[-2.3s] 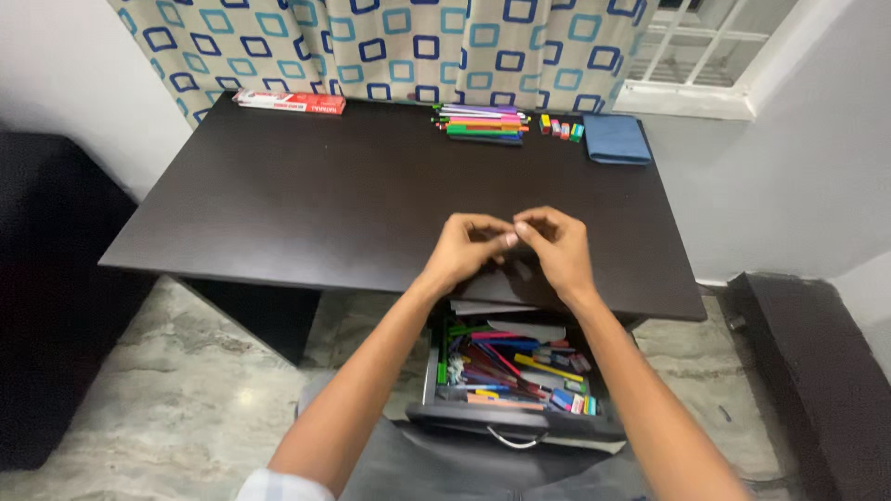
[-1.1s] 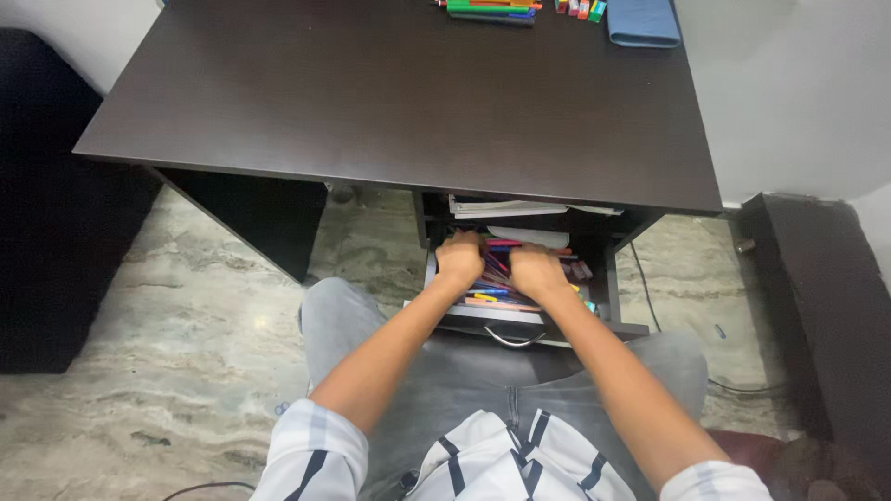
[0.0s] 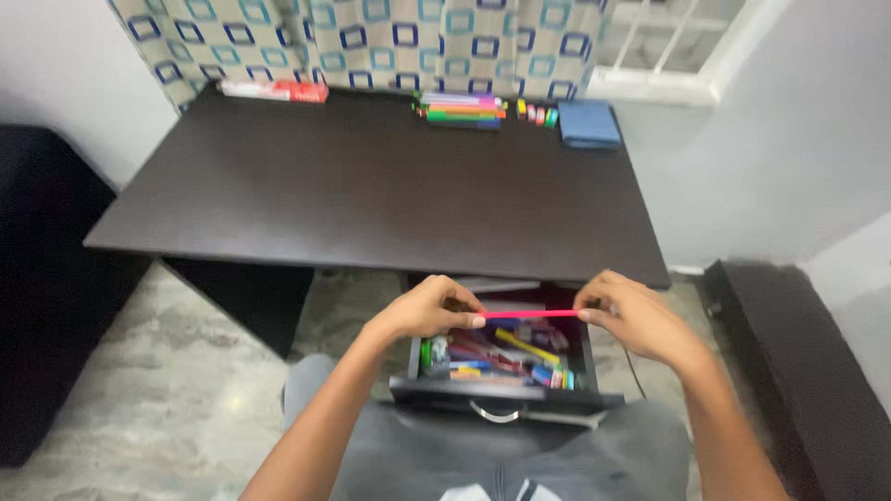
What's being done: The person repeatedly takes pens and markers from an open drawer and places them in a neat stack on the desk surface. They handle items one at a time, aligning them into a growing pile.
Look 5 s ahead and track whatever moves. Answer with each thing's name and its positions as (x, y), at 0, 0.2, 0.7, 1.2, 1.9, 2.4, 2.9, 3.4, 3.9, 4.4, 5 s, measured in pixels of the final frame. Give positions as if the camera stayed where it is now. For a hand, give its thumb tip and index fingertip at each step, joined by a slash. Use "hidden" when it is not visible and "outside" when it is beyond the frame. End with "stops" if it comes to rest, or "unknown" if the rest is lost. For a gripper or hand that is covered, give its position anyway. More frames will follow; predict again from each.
pink pencil: (529, 315) (532, 247) (489, 144) (473, 106) (470, 94) (470, 103) stops
left hand: (480, 320)/(480, 311) (481, 243)/(476, 234) (437, 148)/(431, 127) (437, 137)/(408, 88) (442, 123)/(409, 72) (439, 123)/(405, 74) (471, 155)/(469, 142) (516, 312)/(518, 307) (470, 334)/(473, 326) stops
right hand: (581, 316)/(583, 308) (585, 260)/(585, 251) (538, 147)/(535, 140) (503, 124)/(525, 94) (495, 109)/(524, 83) (495, 114)/(524, 91) (492, 157)/(504, 132) (531, 307)/(525, 302) (538, 357)/(538, 347) (521, 358)/(521, 349) (535, 358)/(531, 350)

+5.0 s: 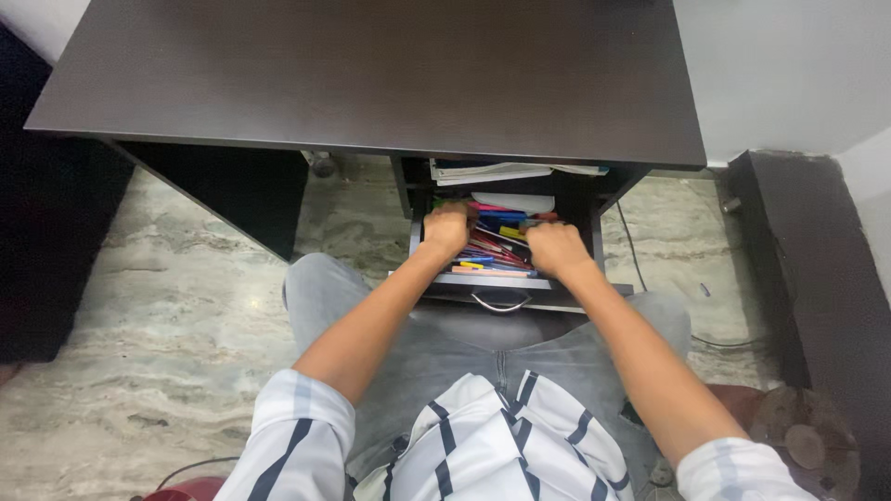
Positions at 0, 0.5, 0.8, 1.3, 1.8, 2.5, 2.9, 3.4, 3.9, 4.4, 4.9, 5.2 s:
silver and black pencil: (501, 238) (525, 218) (554, 194) (516, 35) outside outside outside hidden hidden hidden hidden hidden
solid bright blue pen: (503, 216) (503, 216) (503, 216) (503, 216) (503, 216) (503, 216) (503, 216) (503, 216) (503, 216) (503, 216) (483, 223) (484, 224)
left hand: (466, 224)/(471, 217) (487, 216)/(480, 210) (495, 192)/(488, 192) (453, 33)/(447, 26) outside outside outside (503, 73)/(510, 70) (496, 218)/(499, 211) (463, 224)/(463, 209) stops
right hand: (540, 247)/(536, 239) (571, 224)/(567, 219) (612, 194)/(605, 190) (584, 37)/(591, 29) outside outside outside (509, 82)/(510, 67) (555, 222)/(551, 218) (523, 227)/(509, 208) (509, 224)/(507, 213) (507, 231)/(501, 217)

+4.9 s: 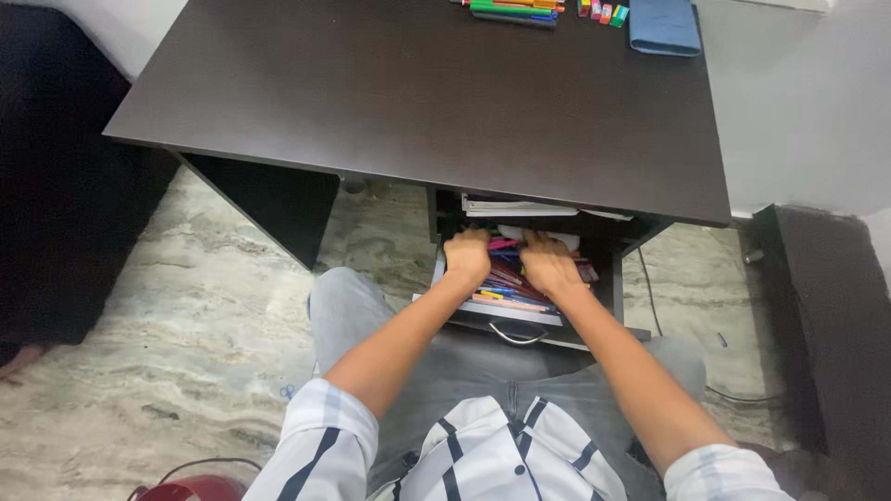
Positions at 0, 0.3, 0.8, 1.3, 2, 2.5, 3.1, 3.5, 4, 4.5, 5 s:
solid bright blue pen: (505, 255) (506, 257) (526, 241) (549, 179) (558, 159) (568, 119) outside outside outside (514, 2) outside
white striped pen with blue cap: hidden hidden hidden (572, 194) (600, 183) (583, 160) (562, 51) (556, 6) (534, 7) stops
left hand: (479, 247)/(482, 242) (482, 251)/(484, 245) (505, 244)/(504, 236) (516, 184)/(516, 180) (506, 169)/(504, 175) (530, 154)/(526, 167) (466, 46)/(458, 50) (454, 16)/(449, 22) (464, 11)/(459, 13) (486, 21)/(481, 12) (483, 6)/outside
right hand: (530, 258)/(529, 247) (528, 265)/(523, 251) (546, 251)/(551, 242) (590, 200)/(591, 182) (612, 196)/(607, 176) (587, 136)/(603, 94) (584, 49)/(610, 37) outside outside (541, 10)/(546, 3) (548, 21)/(557, 7)

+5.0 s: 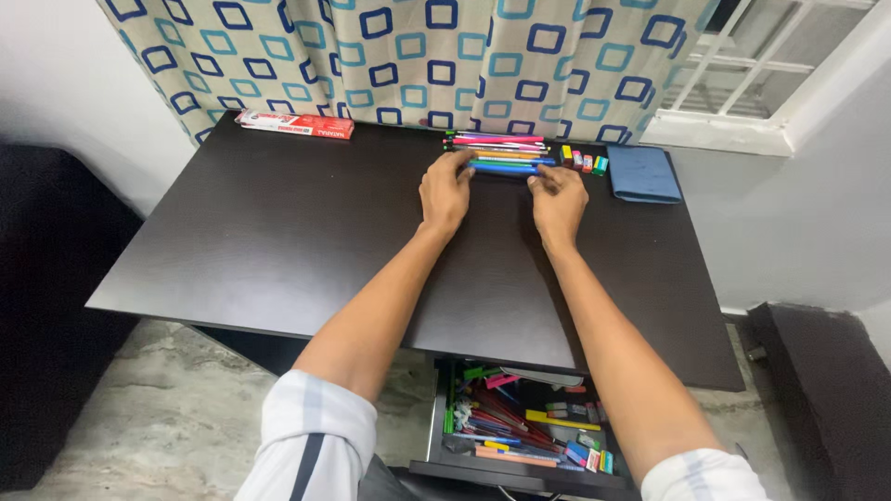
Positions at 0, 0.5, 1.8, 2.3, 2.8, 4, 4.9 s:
solid bright blue pen: (503, 166) (502, 176) (524, 195) (542, 205) (632, 268) (651, 280) (671, 274)
left hand: (471, 170)/(473, 155) (461, 174)/(464, 165) (493, 219)/(496, 203) (498, 232)/(503, 224) (585, 271)/(589, 258) (641, 281)/(640, 269) (477, 223)/(476, 218)
right hand: (531, 180)/(539, 167) (541, 184)/(544, 175) (517, 208)/(536, 188) (513, 233)/(523, 216) (625, 302)/(622, 295) (652, 314)/(670, 297) (610, 289)/(616, 286)

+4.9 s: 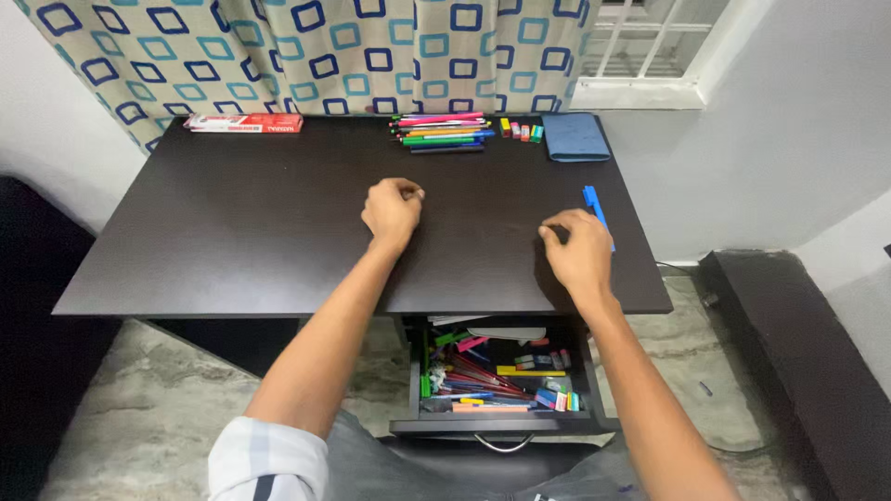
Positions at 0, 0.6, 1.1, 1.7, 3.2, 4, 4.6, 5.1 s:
black pen with dark blue cap: (447, 149) (447, 149) (438, 140) (444, 151) (313, 217) (171, 238) (184, 232) (184, 232)
left hand: (419, 193)/(418, 189) (412, 171)/(396, 155) (410, 146)/(400, 147) (411, 157)/(406, 152) (316, 251)/(302, 222) (167, 253)/(153, 242) (372, 169)/(362, 153) (399, 149)/(381, 133)
right hand: (542, 229)/(547, 226) (469, 179)/(479, 144) (468, 143)/(473, 125) (479, 147)/(483, 135) (319, 207)/(318, 193) (192, 245)/(170, 204) (453, 149)/(451, 140) (483, 130)/(489, 109)

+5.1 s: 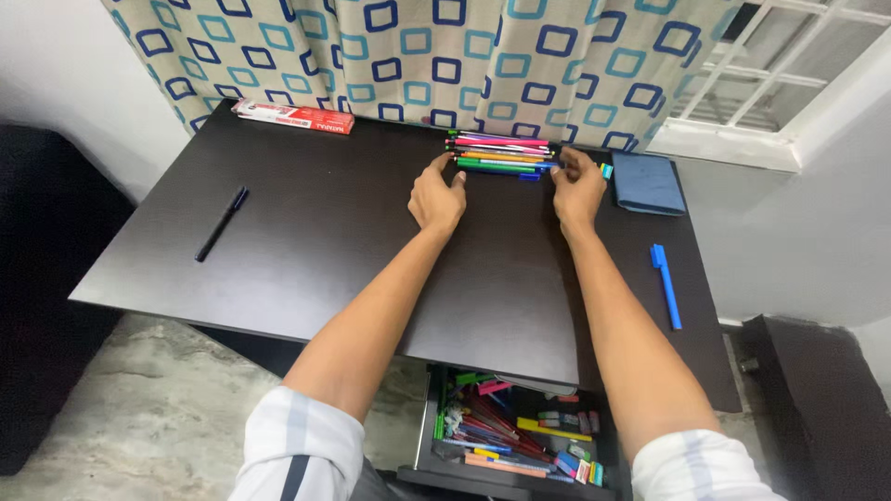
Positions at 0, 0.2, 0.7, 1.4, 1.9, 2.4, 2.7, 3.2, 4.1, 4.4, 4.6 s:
white striped pen with blue cap: (521, 164) (523, 164) (573, 183) (577, 315) (584, 327) (593, 322) stops
green pen: (496, 166) (496, 166) (496, 166) (496, 166) (496, 166) (496, 166) (492, 174) (490, 176) (671, 282) (660, 279) (662, 280)
left hand: (460, 176)/(445, 155) (462, 172)/(447, 152) (514, 195)/(499, 179) (577, 299)/(570, 269) (578, 290)/(567, 269) (460, 202)/(459, 198) (462, 183)/(451, 169) (465, 172)/(461, 163) (657, 281)/(639, 258) (652, 294)/(641, 267) (649, 293)/(646, 268)
right hand: (553, 171)/(565, 150) (557, 170)/(565, 155) (620, 176)/(626, 160) (575, 258)/(576, 247) (577, 267)/(576, 251) (545, 225)/(538, 213) (516, 192)/(506, 172) (511, 182)/(507, 168) (672, 292)/(690, 284) (666, 293)/(677, 287) (666, 296)/(676, 289)

